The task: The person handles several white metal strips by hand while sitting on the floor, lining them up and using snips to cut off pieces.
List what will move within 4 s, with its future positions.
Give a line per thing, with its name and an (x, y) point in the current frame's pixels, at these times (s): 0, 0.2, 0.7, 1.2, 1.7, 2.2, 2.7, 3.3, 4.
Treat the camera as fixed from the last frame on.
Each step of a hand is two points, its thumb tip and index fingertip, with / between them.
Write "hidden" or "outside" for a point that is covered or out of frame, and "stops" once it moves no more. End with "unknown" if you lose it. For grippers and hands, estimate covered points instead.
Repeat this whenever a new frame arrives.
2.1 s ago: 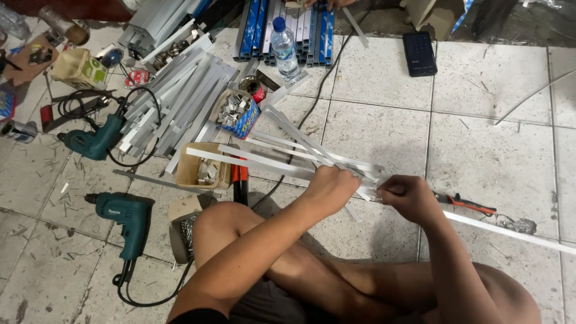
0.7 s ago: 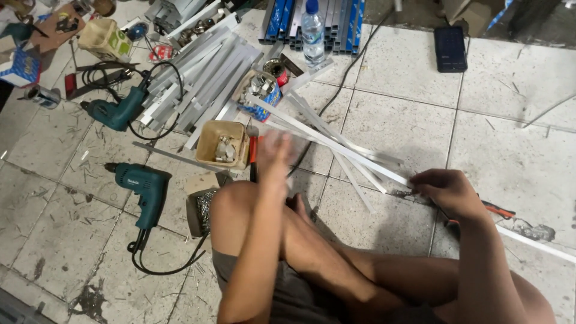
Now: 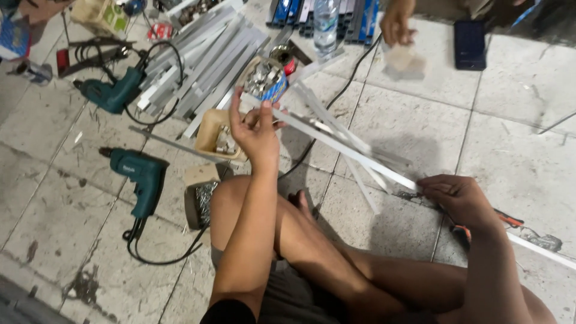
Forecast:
long white metal strip: (416, 187) (411, 187) (408, 199) (409, 218) (426, 218) (437, 179) (452, 165) (433, 179) (435, 181)
short white metal strip: (333, 142) (329, 142) (340, 154) (346, 158) (345, 164) (375, 122) (385, 93) (360, 126) (351, 127)
open cardboard box of rivets: (202, 201) (202, 201) (202, 201) (202, 201) (202, 201) (202, 201) (205, 190) (182, 191) (182, 191)
left hand: (266, 103)/(237, 89) (262, 106)/(240, 96) (265, 114)/(242, 104) (283, 130)/(257, 111) (278, 133)/(262, 124) (144, 164)/(116, 154) (218, 215)/(189, 193) (216, 165)/(202, 144) (287, 92)/(287, 84)
right hand: (424, 191)/(419, 184) (426, 192)/(421, 188) (427, 198)/(427, 193) (440, 209)/(438, 204) (448, 215)/(444, 208) (448, 191)/(447, 185) (464, 183)/(463, 177) (439, 184)/(439, 182) (446, 185)/(443, 180)

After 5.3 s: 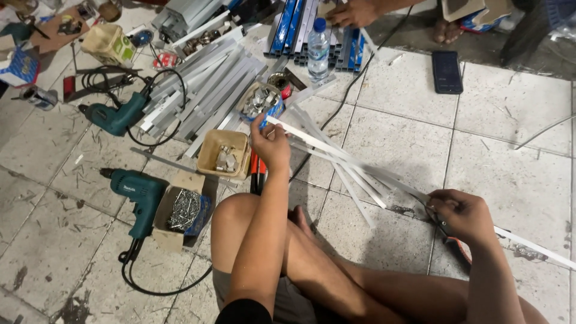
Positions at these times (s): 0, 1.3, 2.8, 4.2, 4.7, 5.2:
long white metal strip: (427, 200) (426, 198) (430, 202) (389, 178) (434, 196) (437, 196)
short white metal strip: (344, 157) (345, 158) (348, 161) (340, 146) (351, 153) (352, 153)
left hand: (279, 127)/(265, 115) (277, 124)/(266, 117) (280, 125)/(269, 118) (294, 123)/(279, 114) (285, 118)/(273, 112) (286, 119)/(275, 112)

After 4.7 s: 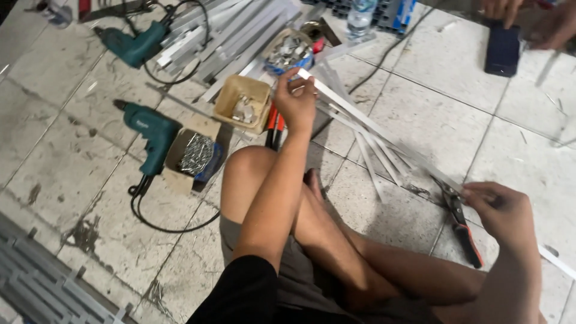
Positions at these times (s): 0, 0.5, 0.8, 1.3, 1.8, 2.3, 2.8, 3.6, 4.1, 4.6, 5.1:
long white metal strip: (457, 188) (461, 188) (462, 187) (465, 186) (463, 188) (461, 187) (461, 187) (457, 186) (463, 189) (466, 189) (470, 189)
left hand: (311, 78)/(299, 69) (312, 79)/(301, 70) (308, 77)/(298, 66) (308, 76)/(301, 66) (302, 76)/(294, 66) (300, 75)/(291, 67) (299, 76)/(291, 67) (298, 75)/(291, 68) (298, 75)/(291, 68) (301, 75)/(294, 67) (281, 70)/(299, 65)

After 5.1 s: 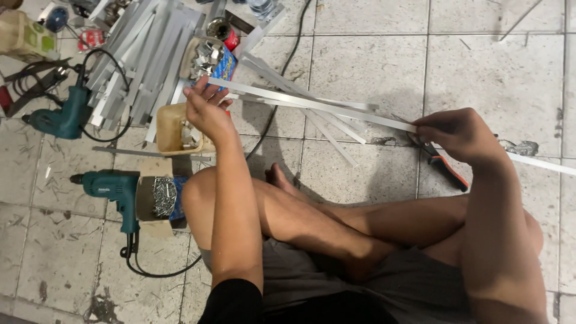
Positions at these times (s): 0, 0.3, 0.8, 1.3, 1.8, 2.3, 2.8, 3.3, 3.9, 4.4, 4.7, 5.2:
short white metal strip: (308, 103) (308, 104) (306, 105) (309, 104) (308, 108) (308, 106) (308, 106) (306, 105) (306, 105) (308, 104) (313, 106) (293, 109)
left hand: (187, 90)/(206, 76) (183, 94)/(205, 77) (189, 92)/(207, 77) (200, 84)/(206, 76) (212, 88)/(206, 79) (214, 83)/(205, 78) (214, 84)/(205, 78) (215, 85)/(202, 76) (216, 87)/(206, 78) (213, 85)/(206, 78) (221, 81)/(198, 80) (401, 139)/(393, 132)

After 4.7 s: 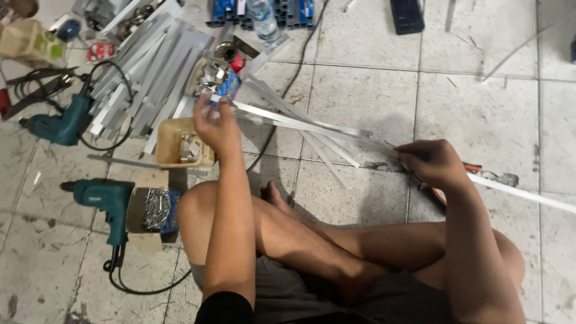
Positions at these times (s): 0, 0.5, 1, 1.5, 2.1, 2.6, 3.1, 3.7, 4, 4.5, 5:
long white metal strip: (398, 155) (409, 160) (436, 167) (448, 133) (470, 113) (478, 127) (470, 136) hidden hidden hidden (431, 133)
short white metal strip: (311, 128) (291, 130) (309, 137) (323, 119) (327, 141) hidden hidden (300, 139) (297, 139) (295, 145) (272, 173)
tin snips with orange and black handles: (430, 187) (430, 187) (430, 187) (424, 168) (485, 175) (492, 172) (488, 174) (477, 197) (483, 202) stops
left hand: (225, 99)/(203, 96) (391, 164)/(385, 157) (393, 160)/(387, 170) (424, 131)/(420, 142) (454, 118)/(450, 131) (457, 135)/(455, 148) (455, 143)/(454, 155) (345, 166)/(362, 165) (363, 159)/(369, 160) (379, 183)/(383, 194) (370, 157)/(373, 154)
right hand: (403, 159)/(398, 150) (400, 163)/(396, 153) (411, 163)/(409, 156) (443, 209)/(442, 151) (489, 221)/(489, 185) (491, 213)/(485, 179) (494, 216)/(483, 190) (489, 228)/(500, 199) unknown

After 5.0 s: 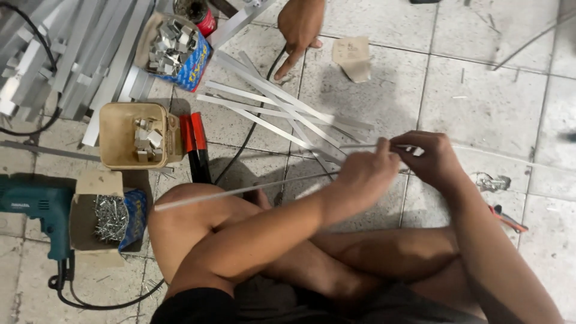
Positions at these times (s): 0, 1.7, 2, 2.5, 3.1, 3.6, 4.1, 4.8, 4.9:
long white metal strip: (450, 147) (415, 157) (406, 159) (393, 204) (377, 194) (380, 193) (383, 195) (386, 197) (386, 191)
short white metal strip: (261, 187) (254, 135) (230, 136) (226, 166) (217, 156) (247, 165) (266, 168) (273, 172) (278, 166)
left hand: (381, 175)/(384, 170) (339, 155)/(337, 156) (335, 147)/(328, 158) (348, 194)/(339, 201) (344, 185)/(332, 194) (346, 187)/(347, 187) (354, 192)/(343, 197) (345, 184)/(338, 196) (343, 185)/(337, 199)

